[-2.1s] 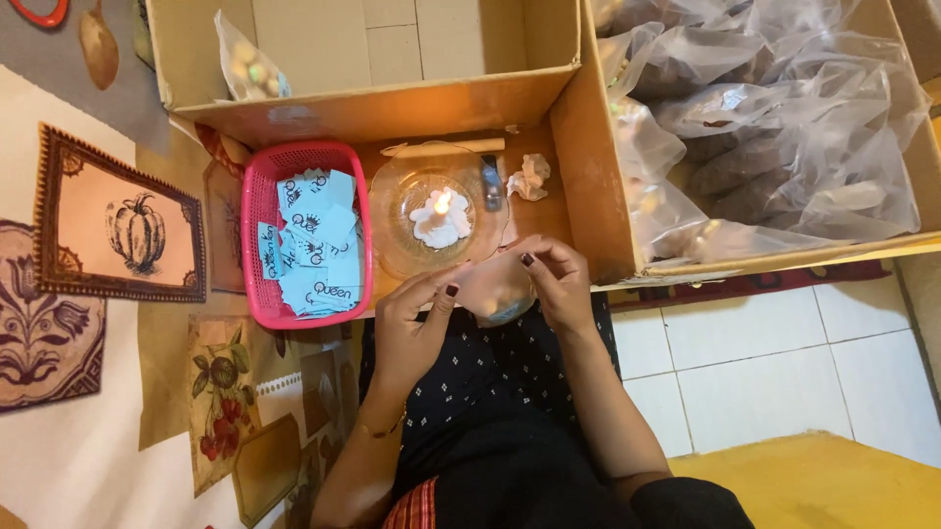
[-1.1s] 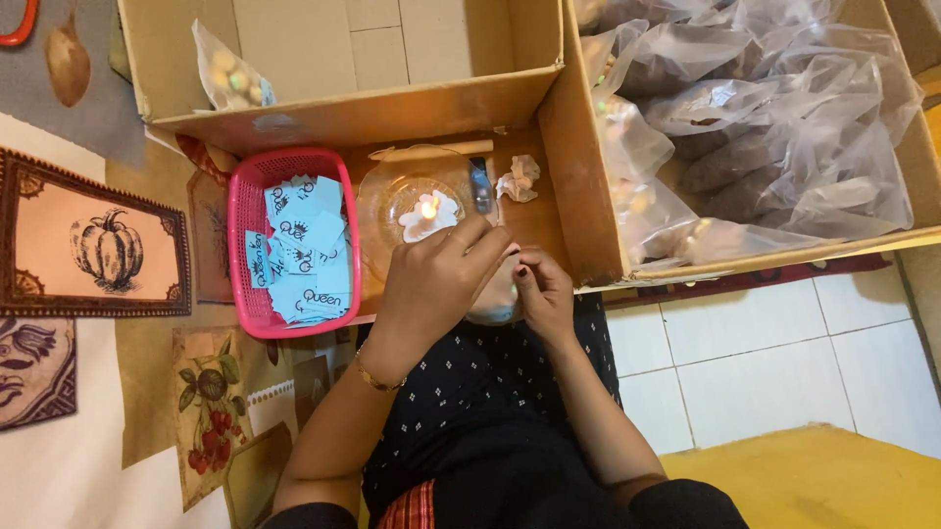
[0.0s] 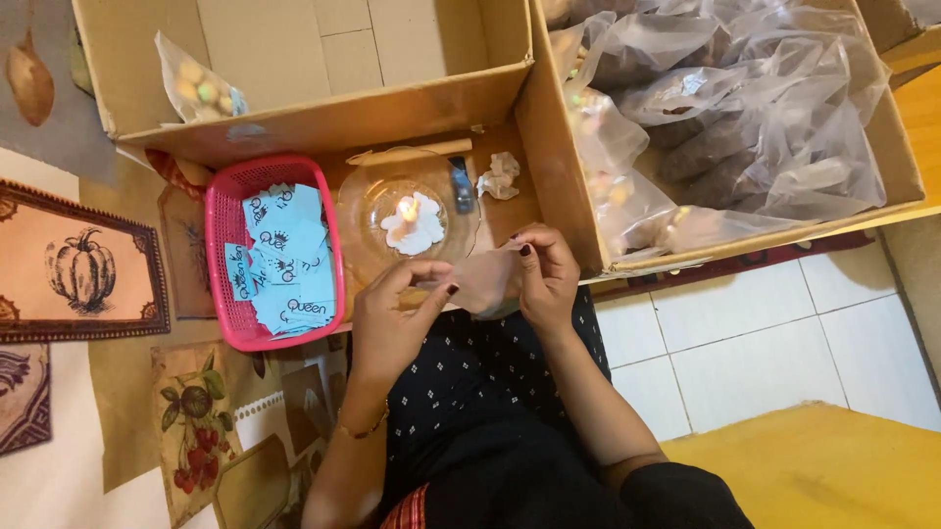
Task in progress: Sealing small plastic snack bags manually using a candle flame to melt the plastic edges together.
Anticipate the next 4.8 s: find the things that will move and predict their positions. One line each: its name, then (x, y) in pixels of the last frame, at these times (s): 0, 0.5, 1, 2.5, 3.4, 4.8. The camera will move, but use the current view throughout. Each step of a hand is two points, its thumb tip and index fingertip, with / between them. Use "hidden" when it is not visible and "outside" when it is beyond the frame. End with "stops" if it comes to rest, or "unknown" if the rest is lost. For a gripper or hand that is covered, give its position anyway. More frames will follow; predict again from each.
clear plastic snack bag with blue label: (485, 284) (481, 282) (483, 273) (459, 294) (451, 285) (446, 277)
left hand: (457, 286)/(451, 266) (441, 276)/(440, 263) (439, 279)/(431, 268) (413, 308)/(408, 311) (430, 248)/(401, 218) (407, 231)/(410, 235)
right hand: (526, 240)/(515, 241) (510, 245)/(521, 216) (521, 222)/(520, 224) (510, 245)/(511, 243) (450, 229)/(448, 222) (443, 212)/(436, 207)

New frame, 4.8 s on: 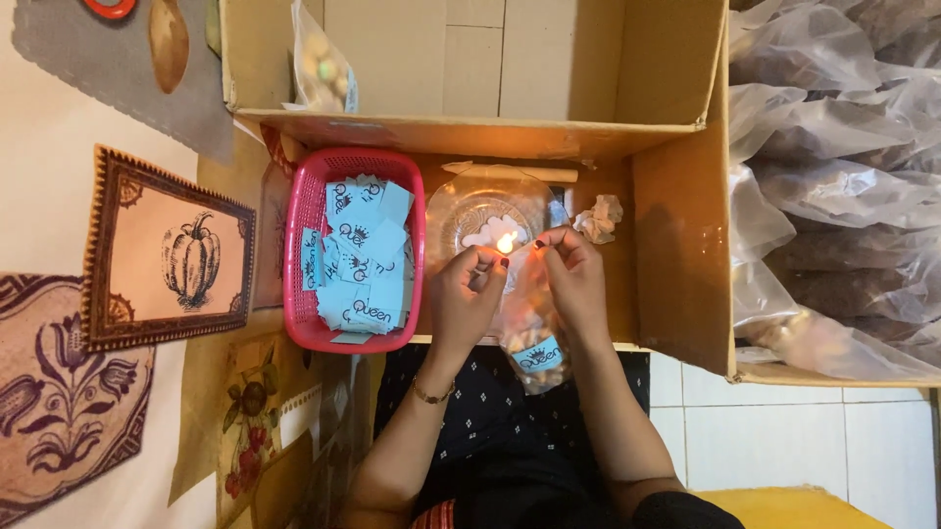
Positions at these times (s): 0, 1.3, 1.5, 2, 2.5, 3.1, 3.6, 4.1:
left hand: (500, 266)/(503, 271) (498, 264)/(500, 269) (496, 262)/(499, 268) (493, 261)/(498, 266) (490, 261)/(494, 266) (486, 267)/(490, 272) (479, 277)/(484, 282) (507, 301)/(511, 299)
right hand: (539, 251)/(534, 245) (537, 246)/(533, 242) (534, 247)/(531, 243) (534, 246)/(531, 242) (526, 244)/(526, 242) (521, 241)/(522, 243) (518, 249)/(515, 252) (551, 265)/(542, 263)

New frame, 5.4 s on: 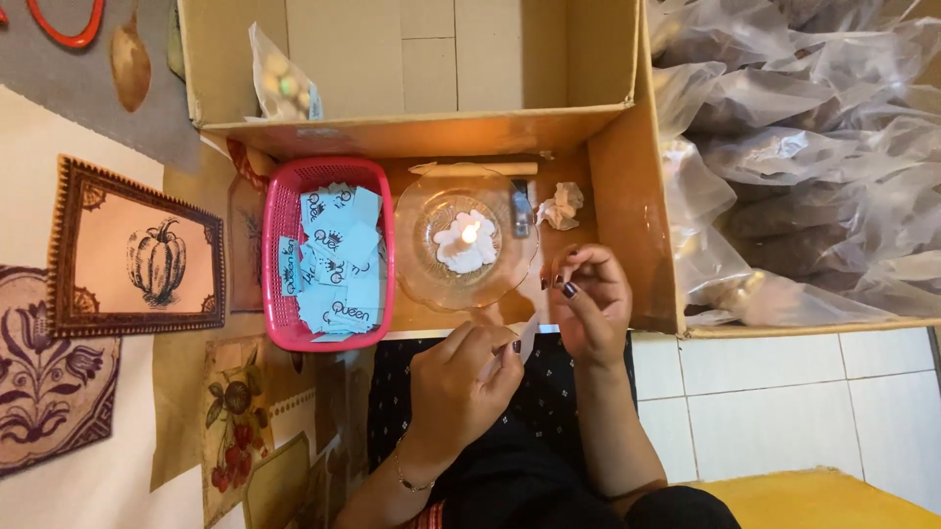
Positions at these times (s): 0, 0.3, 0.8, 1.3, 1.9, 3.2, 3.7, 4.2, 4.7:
clear plastic snack bag with blue label: (529, 334) (528, 333) (534, 336) (542, 341) (536, 327) (514, 299) (511, 288) stops
left hand: (503, 342)/(506, 346) (507, 340)/(510, 343) (510, 343)/(512, 347) (519, 338)/(522, 342) (512, 331)/(515, 338) (479, 274)/(483, 272) (464, 257)/(468, 265) stops
right hand: (566, 286)/(573, 263) (539, 322)/(534, 283) (561, 299)/(564, 271) (549, 327)/(534, 326) (553, 311)/(530, 289) (510, 239)/(499, 241) (502, 225)/(496, 227) stops

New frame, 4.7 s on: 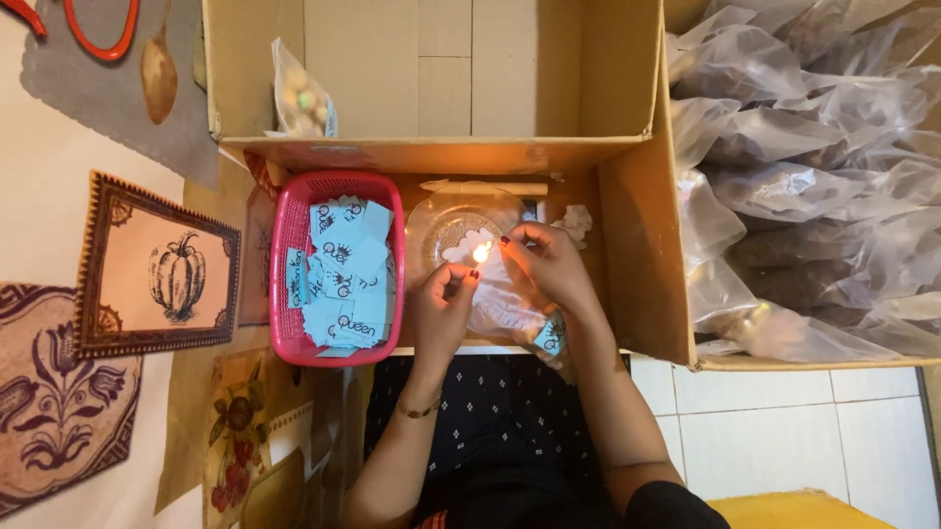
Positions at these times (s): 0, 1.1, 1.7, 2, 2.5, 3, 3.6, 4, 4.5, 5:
clear plastic snack bag with blue label: (518, 309) (516, 309) (513, 311) (514, 308) (515, 309) (513, 311) (510, 311) (513, 315) (541, 333) (553, 334)
left hand: (475, 276)/(478, 286) (473, 276)/(470, 281) (470, 280)/(468, 287) (470, 277)/(470, 285) (471, 276)/(471, 283) (469, 278)/(471, 287) (467, 280)/(470, 285) (473, 294)/(475, 296) (507, 325)/(513, 323) (526, 334)/(529, 334)
right hand: (512, 247)/(506, 250) (510, 246)/(501, 248) (502, 250)/(496, 251) (506, 246)/(499, 249) (510, 247)/(502, 247) (505, 248)/(497, 250) (501, 248)/(493, 249) (510, 263)/(507, 252) (564, 288)/(553, 293) (587, 314)/(578, 279)

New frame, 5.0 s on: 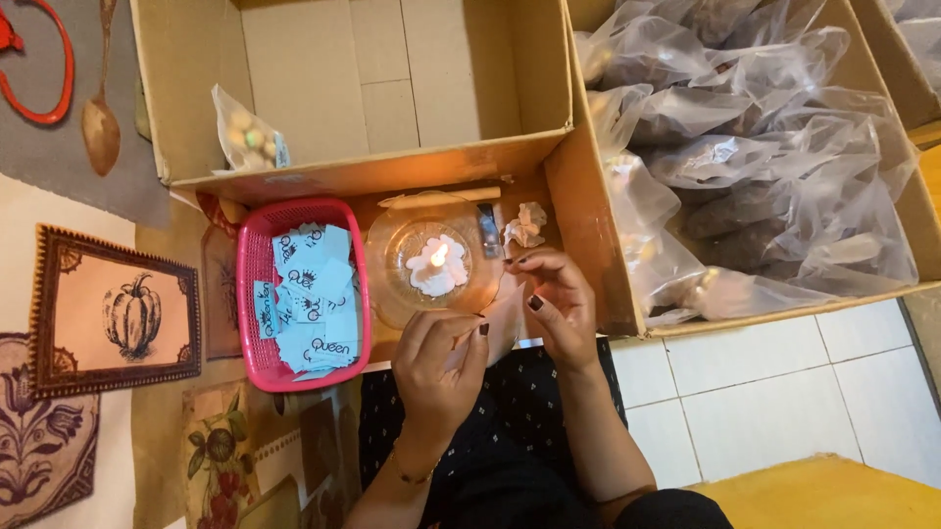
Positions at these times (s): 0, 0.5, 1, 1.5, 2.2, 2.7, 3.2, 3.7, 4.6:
clear plastic snack bag with blue label: (503, 320) (501, 326) (502, 323) (504, 319) (502, 323) (502, 323) (504, 331) (501, 328) (482, 307)
left hand: (477, 324)/(479, 323) (477, 327)/(480, 329) (476, 332)/(480, 333) (475, 334)/(480, 338) (479, 331)/(482, 338) (476, 334)/(481, 336) (480, 338)/(482, 340) (473, 339)/(475, 338) (436, 295)/(442, 298)
right hand: (531, 297)/(522, 267) (514, 308)/(505, 301) (514, 310)/(515, 277) (531, 276)/(543, 257) (518, 296)/(512, 298) (535, 290)/(521, 283) (509, 313)/(511, 287) (512, 293)/(521, 276) (476, 253)/(466, 255)

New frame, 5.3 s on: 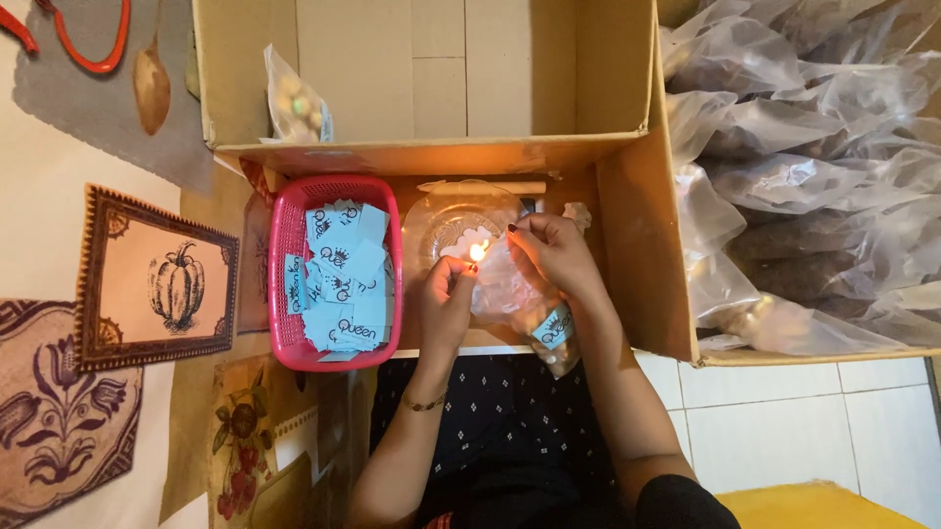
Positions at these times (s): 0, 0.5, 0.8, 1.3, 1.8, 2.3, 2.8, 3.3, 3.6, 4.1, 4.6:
clear plastic snack bag with blue label: (520, 300) (516, 300) (514, 304) (516, 303) (515, 303) (515, 305) (538, 333) (551, 355) (552, 356) (567, 351) (566, 349)
left hand: (473, 274)/(475, 282) (467, 277)/(469, 285) (460, 281)/(462, 291) (465, 281)/(465, 289) (461, 283)/(462, 292) (462, 282)/(462, 295) (505, 330)/(501, 322) (523, 342)/(529, 341) (528, 359)/(521, 345) (527, 350)/(525, 335) (568, 332)/(558, 296)
right hand: (516, 235)/(509, 244) (507, 237)/(501, 249) (502, 246)/(499, 258) (506, 242)/(502, 252) (503, 244)/(499, 255) (506, 249)/(498, 257) (553, 286)/(542, 294) (555, 313)/(546, 324) (570, 317)/(556, 321) (587, 316)/(572, 318) (584, 315)/(567, 319)

